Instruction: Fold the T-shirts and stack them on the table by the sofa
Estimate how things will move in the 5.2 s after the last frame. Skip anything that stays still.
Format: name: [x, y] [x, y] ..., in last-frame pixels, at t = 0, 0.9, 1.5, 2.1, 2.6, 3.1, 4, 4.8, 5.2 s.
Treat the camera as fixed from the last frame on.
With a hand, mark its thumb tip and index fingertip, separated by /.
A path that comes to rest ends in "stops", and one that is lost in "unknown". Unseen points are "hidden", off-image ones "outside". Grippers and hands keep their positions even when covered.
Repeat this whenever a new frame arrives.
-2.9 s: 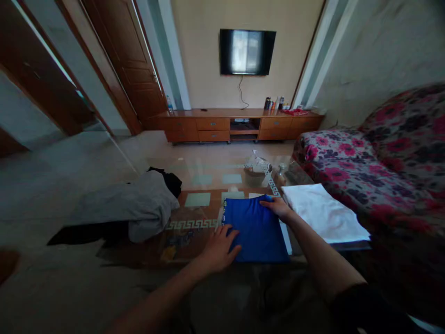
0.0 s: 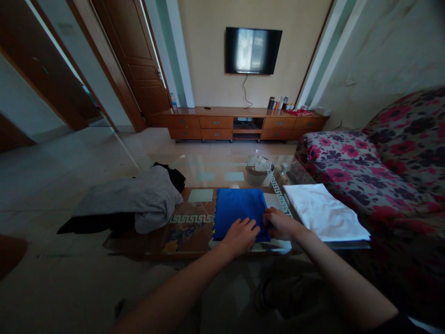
blue T-shirt: [241, 213] [243, 215] [248, 218] [243, 218] [245, 217] [247, 217] [247, 219] stops
left hand: [256, 238]/[257, 233] [260, 244]/[266, 227] [243, 212]/[246, 210] [236, 212]/[229, 194] [242, 219]/[242, 204] [251, 237]/[252, 218] [263, 326]/[257, 313] [253, 314]/[248, 307] [251, 313]/[246, 306]
right hand: [273, 231]/[267, 228] [257, 210]/[258, 199] [251, 201]/[257, 191] [244, 209]/[250, 193] [244, 217]/[247, 203] [263, 211]/[272, 202] [265, 212]/[269, 216] [266, 205]/[272, 211] [263, 207]/[260, 198]

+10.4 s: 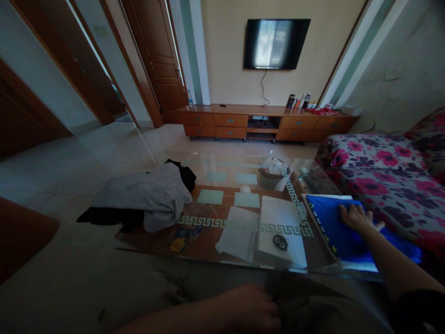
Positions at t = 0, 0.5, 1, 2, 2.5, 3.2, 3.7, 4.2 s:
blue T-shirt: [355, 230] [367, 239] stops
grey T-shirt: [146, 195] [146, 195] [140, 192] [308, 229] [287, 228] [256, 226] [252, 217] [249, 224]
left hand: [268, 327]/[265, 322] [186, 196]/[177, 183] [178, 184]/[179, 186] [234, 222]/[237, 215] [195, 205]/[195, 197] [256, 268]/[245, 210] [201, 194]/[204, 193] [203, 206]/[203, 204]
right hand: [343, 205]/[349, 207] [302, 200]/[306, 195] [270, 209]/[268, 204] unknown

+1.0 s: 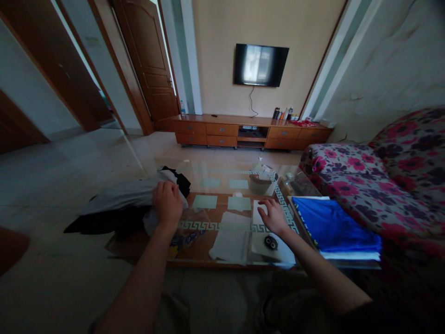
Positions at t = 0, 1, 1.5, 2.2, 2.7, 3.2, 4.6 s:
grey T-shirt: [139, 198] [293, 224] [275, 224] [249, 225] [245, 218] [242, 225] [230, 249]
left hand: [179, 188]/[179, 190] [229, 220]/[232, 215] [192, 209]/[191, 201] [250, 257]/[239, 208] [199, 197]/[202, 195] [201, 209]/[201, 207] [222, 206]/[223, 204]

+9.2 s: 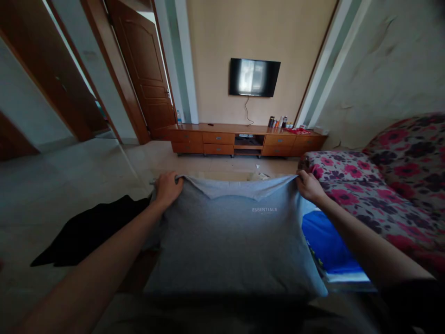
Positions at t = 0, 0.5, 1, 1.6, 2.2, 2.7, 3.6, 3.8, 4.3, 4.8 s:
grey T-shirt: [235, 239] [232, 243] [230, 236] [230, 241] [226, 244] [225, 244] [228, 242] stops
left hand: [181, 178]/[180, 179] [196, 187]/[194, 185] [214, 198]/[216, 193] [209, 199]/[210, 194] [158, 224]/[154, 209] [152, 206]/[152, 204] [184, 219]/[179, 218] [178, 225]/[174, 224] [174, 228]/[171, 227] [196, 214]/[195, 203]
right hand: [297, 178]/[295, 178] [275, 191]/[277, 189] [251, 198]/[249, 190] [251, 198]/[254, 196] [257, 221]/[258, 214] [255, 227]/[255, 222] [251, 233]/[250, 227] [250, 234]/[249, 223] unknown

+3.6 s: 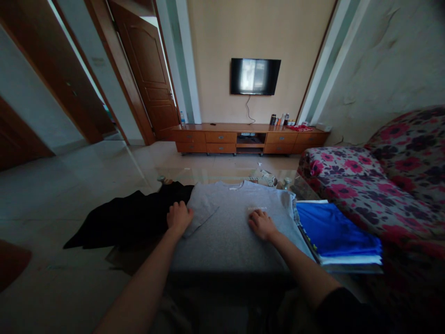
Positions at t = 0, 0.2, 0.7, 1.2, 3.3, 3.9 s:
left hand: [191, 209]/[186, 209] [186, 215]/[182, 214] [182, 217]/[180, 217] [201, 205]/[201, 196] [206, 206]/[207, 200] [206, 206]/[207, 200]

